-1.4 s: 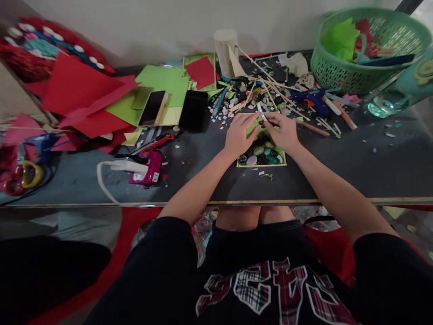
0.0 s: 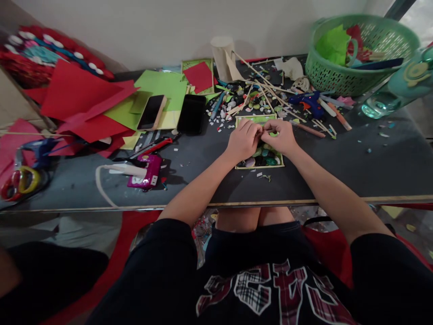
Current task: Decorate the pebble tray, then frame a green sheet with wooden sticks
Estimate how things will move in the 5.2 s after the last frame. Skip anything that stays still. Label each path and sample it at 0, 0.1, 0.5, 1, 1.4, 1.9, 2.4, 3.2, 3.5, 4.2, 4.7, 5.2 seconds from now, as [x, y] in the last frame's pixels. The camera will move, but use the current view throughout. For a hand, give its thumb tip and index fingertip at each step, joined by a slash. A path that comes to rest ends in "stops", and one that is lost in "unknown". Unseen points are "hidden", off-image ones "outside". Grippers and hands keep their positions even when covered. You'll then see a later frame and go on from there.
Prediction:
white tape roll: hidden hidden [306, 99] [320, 106] stops
small tan pebble: hidden hidden hidden hidden hidden hidden hidden hidden [261, 96] [256, 122] stops
left hand: [259, 133]/[260, 135] [259, 132]/[260, 135] [257, 128]/[255, 129] [258, 125]/[253, 113] [261, 128]/[258, 122] [250, 128]/[255, 128] [252, 128]/[257, 127] [253, 128]/[257, 128] [251, 126]/[255, 126] [255, 123]/[254, 124] [255, 125]/[254, 121] [257, 127]/[257, 116]
right hand: [264, 135]/[266, 136] [264, 133]/[265, 135] [298, 104]/[297, 106] [259, 127]/[260, 125] [261, 127]/[264, 129] [267, 114]/[268, 106] [248, 98]/[255, 85] [250, 110]/[251, 87] [247, 109]/[255, 88] [256, 125]/[259, 112] [258, 125]/[260, 107] [257, 124]/[261, 109]

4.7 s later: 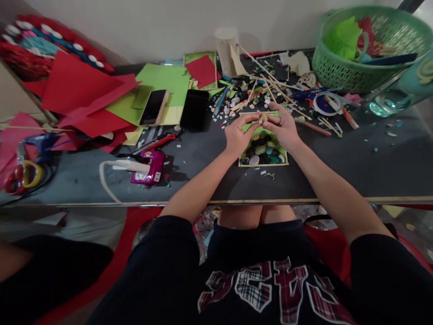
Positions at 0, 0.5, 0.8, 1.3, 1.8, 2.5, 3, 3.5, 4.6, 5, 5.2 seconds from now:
small tan pebble: [262, 118] [262, 117] [261, 119] [263, 118] [260, 118] [267, 121] [266, 122] [265, 124] [262, 127] [265, 121] [266, 122]
left hand: [260, 122]/[259, 118] [261, 124]/[262, 113] [259, 121]/[258, 121] [247, 118]/[242, 97] [261, 126]/[261, 113] [263, 128]/[263, 120] [265, 130]/[261, 122] [262, 124]/[262, 121] [263, 128]/[259, 127] [264, 127]/[262, 114] [263, 129]/[262, 117]
right hand: [263, 123]/[265, 103] [261, 121]/[266, 105] [260, 122]/[265, 107] [262, 119]/[267, 103] [267, 118]/[263, 103] [262, 123]/[272, 96] [262, 124]/[266, 100] [266, 120]/[263, 104] [257, 125]/[261, 104] [268, 114]/[266, 99] [267, 115]/[263, 99]

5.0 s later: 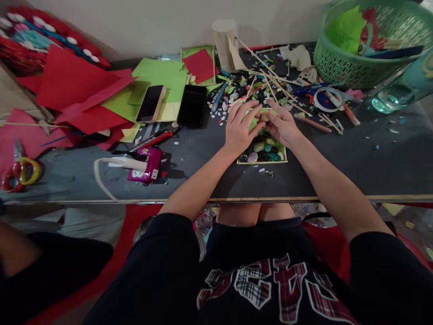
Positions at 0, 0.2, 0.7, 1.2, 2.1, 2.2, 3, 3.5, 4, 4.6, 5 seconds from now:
left hand: [263, 124]/[261, 111] [263, 126]/[261, 113] [260, 123]/[259, 115] [258, 123]/[259, 118] [259, 120]/[259, 115] [259, 121]/[258, 117] [260, 122]/[255, 119] [261, 123]/[255, 121] [261, 125]/[256, 124] [260, 122]/[256, 121] [259, 121]/[257, 115]
right hand: [268, 110]/[265, 95] [266, 111]/[262, 95] [264, 113]/[264, 94] [262, 115]/[265, 96] [260, 120]/[264, 94] [259, 121]/[265, 93] [258, 120]/[268, 93] [258, 124]/[265, 96] [258, 126]/[265, 94] [259, 124]/[270, 92] [259, 122]/[272, 91]

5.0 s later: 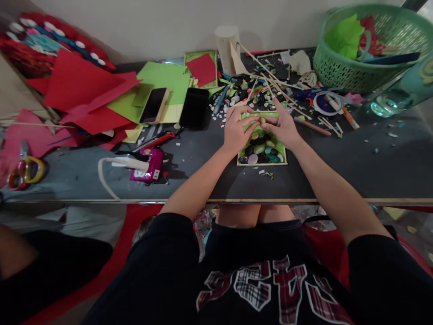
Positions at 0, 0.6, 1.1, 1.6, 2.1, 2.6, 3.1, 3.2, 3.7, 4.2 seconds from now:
small tan pebble: [262, 121] [261, 123] [261, 123] [272, 110] [267, 116] stops
left hand: [259, 123]/[257, 118] [265, 129]/[256, 126] [265, 129]/[256, 128] [262, 129]/[261, 129] [258, 121]/[247, 123] [253, 116]/[250, 122] [258, 118]/[254, 125] [259, 119]/[254, 125] [238, 110]/[244, 121] [256, 117]/[246, 119]
right hand: [259, 125]/[272, 94] [256, 128]/[269, 94] [258, 127]/[270, 95] [272, 109]/[280, 86] [269, 116]/[277, 90] [268, 116]/[278, 91] [268, 117]/[275, 92] stops

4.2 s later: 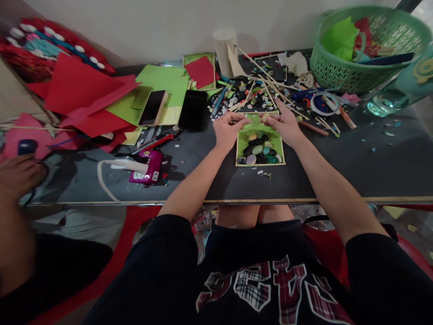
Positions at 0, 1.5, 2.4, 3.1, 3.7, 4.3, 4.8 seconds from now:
small tan pebble: [263, 117] [264, 119] [266, 109] [255, 125] [257, 127] [255, 125] [255, 123]
left hand: [254, 118]/[244, 120] [235, 112]/[234, 105] [261, 129]/[257, 117] [261, 133]/[255, 121] [260, 135]/[262, 123] [261, 128]/[259, 121] [262, 129]/[258, 122]
right hand: [267, 119]/[271, 94] [262, 118]/[270, 95] [268, 113]/[262, 113] [255, 125]/[257, 127] [257, 126]/[258, 127] [259, 125]/[259, 117] [259, 129]/[254, 115]

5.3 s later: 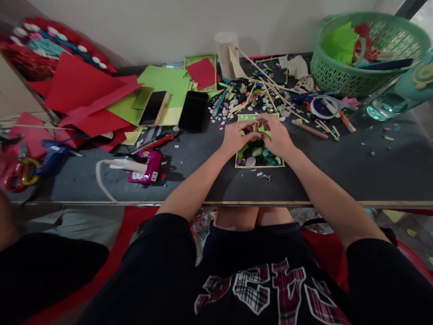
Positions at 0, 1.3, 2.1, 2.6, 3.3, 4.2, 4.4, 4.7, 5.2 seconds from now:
left hand: [261, 133]/[258, 125] [259, 127]/[249, 139] [258, 125]/[250, 138] unknown
right hand: [260, 134]/[253, 120] [255, 133]/[252, 118] [256, 134]/[253, 119] [259, 132]/[253, 118] [258, 135]/[254, 126] [251, 136]/[254, 121] [253, 135]/[255, 122] [252, 134]/[258, 119] [256, 130]/[259, 114]

